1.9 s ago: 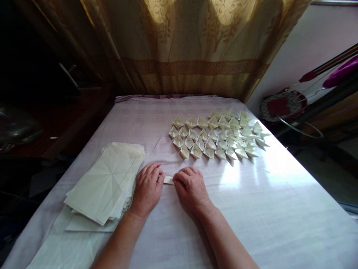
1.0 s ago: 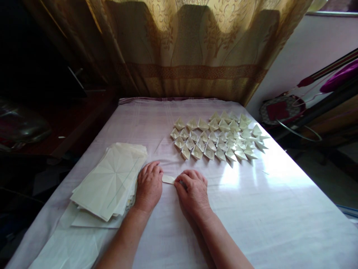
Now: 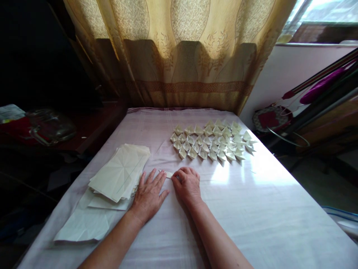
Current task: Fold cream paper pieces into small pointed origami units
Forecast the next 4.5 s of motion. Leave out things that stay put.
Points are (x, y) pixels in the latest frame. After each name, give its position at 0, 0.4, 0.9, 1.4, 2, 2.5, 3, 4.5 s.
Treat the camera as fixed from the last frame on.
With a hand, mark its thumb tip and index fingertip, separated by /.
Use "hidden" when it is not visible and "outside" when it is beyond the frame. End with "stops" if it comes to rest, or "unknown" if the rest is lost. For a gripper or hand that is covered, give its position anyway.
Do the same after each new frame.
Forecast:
left hand: (167, 189)/(167, 174) (165, 187)/(167, 174) (164, 186)/(167, 175) (166, 177)/(168, 173) (166, 181)/(170, 182) (169, 178)/(167, 175) (170, 178)/(167, 175) (172, 183)/(169, 182)
right hand: (174, 177)/(173, 178) (169, 185)/(166, 173) (175, 188)/(174, 175) (183, 185)/(181, 173) (176, 179)/(173, 176) (174, 177)/(171, 177) (174, 180)/(168, 179) (172, 183)/(171, 183)

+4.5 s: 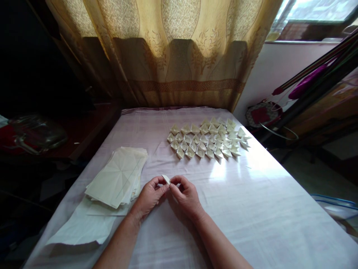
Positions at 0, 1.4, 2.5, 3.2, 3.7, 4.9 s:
small cream origami unit: (167, 180) (168, 184) (170, 186) (171, 187) (171, 186) (173, 188)
left hand: (172, 184)/(169, 183) (166, 182)/(166, 186) (163, 178)/(168, 192) (170, 181)/(167, 185) (172, 187)/(168, 187) (176, 191)/(174, 185)
right hand: (172, 185)/(170, 185) (167, 186)/(169, 186) (176, 184)/(174, 188) (176, 184)/(175, 186) (173, 189)/(171, 191) (176, 190)/(173, 192)

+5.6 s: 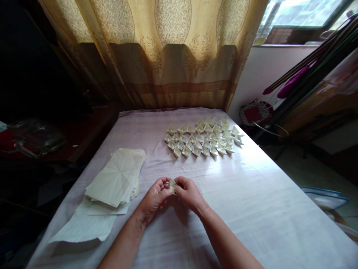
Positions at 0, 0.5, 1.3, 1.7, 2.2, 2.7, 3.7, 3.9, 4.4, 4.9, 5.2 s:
small cream origami unit: (172, 186) (170, 184) (171, 180) (172, 180) (173, 178) (188, 170) (212, 157) stops
left hand: (173, 191)/(171, 182) (170, 187)/(168, 182) (167, 175)/(165, 180) (165, 176)/(167, 179) (168, 174)/(170, 175) (166, 174)/(166, 174) (165, 177)/(167, 176) (164, 176)/(167, 176) (162, 178)/(166, 176) (129, 180)/(126, 173) (126, 179)/(126, 175)
right hand: (175, 189)/(171, 189) (176, 182)/(173, 185) (179, 186)/(176, 181) (179, 186)/(176, 188) (181, 186)/(178, 189) (194, 176)/(190, 177) (218, 163)/(215, 163) (218, 164)/(215, 161) (194, 170)/(190, 169) (184, 177)/(180, 177) (184, 177)/(180, 177)

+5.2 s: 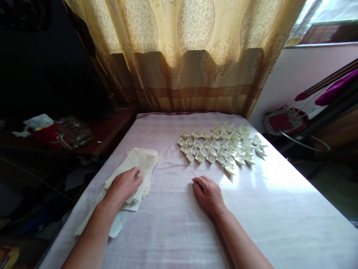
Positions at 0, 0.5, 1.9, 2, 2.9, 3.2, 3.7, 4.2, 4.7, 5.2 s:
creased cream paper sheet: (134, 169) (138, 168) (191, 184) (190, 184) (188, 194) (189, 193) stops
left hand: (140, 177)/(140, 173) (134, 170)/(133, 177) (181, 202)/(189, 195) (183, 207)/(191, 195) (173, 190)/(174, 174) (191, 209)/(195, 198) (197, 219)/(195, 198) (196, 218)/(195, 197) (195, 216)/(195, 196) (194, 213)/(195, 196)
right hand: (196, 182)/(192, 182) (196, 182)/(192, 182) (212, 199)/(203, 198) (208, 201)/(200, 200) (204, 193)/(201, 187) (205, 194)/(202, 181) (204, 192)/(204, 179) (204, 193)/(199, 192) (203, 193)/(199, 191) (206, 194)/(202, 193)

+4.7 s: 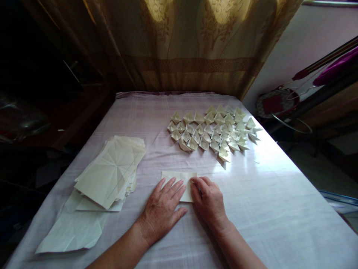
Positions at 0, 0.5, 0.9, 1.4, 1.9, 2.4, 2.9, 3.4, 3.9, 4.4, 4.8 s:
left hand: (186, 210)/(186, 189) (185, 206)/(186, 188) (185, 207)/(187, 188) (185, 206)/(187, 188) (185, 207)/(186, 188) (182, 198)/(186, 187) (179, 197)/(185, 186) (178, 198)/(183, 187) (159, 197)/(167, 189) (166, 201)/(168, 195) (176, 203)/(175, 200)
right hand: (195, 184)/(190, 182) (198, 185)/(193, 184) (198, 184)/(193, 183) (198, 185)/(193, 183) (197, 186)/(193, 183) (188, 193)/(193, 185) (197, 196)/(198, 187) (197, 197)/(199, 188) (198, 197)/(200, 186) (194, 203)/(191, 199) (193, 199)/(193, 201)

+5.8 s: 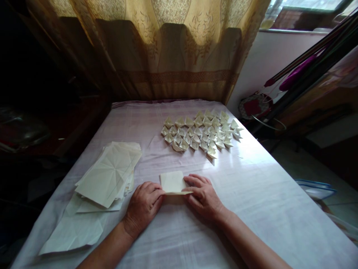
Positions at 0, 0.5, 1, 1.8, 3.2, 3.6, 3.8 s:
left hand: (162, 194)/(164, 195) (160, 187)/(161, 178) (169, 196)/(171, 184) (166, 195)/(171, 185) (161, 183)/(164, 182) stops
right hand: (188, 193)/(182, 192) (181, 180)/(184, 186) (182, 180)/(184, 186) (181, 179)/(184, 186) (181, 181)/(179, 182) (169, 185)/(176, 182) (169, 188)/(177, 183)

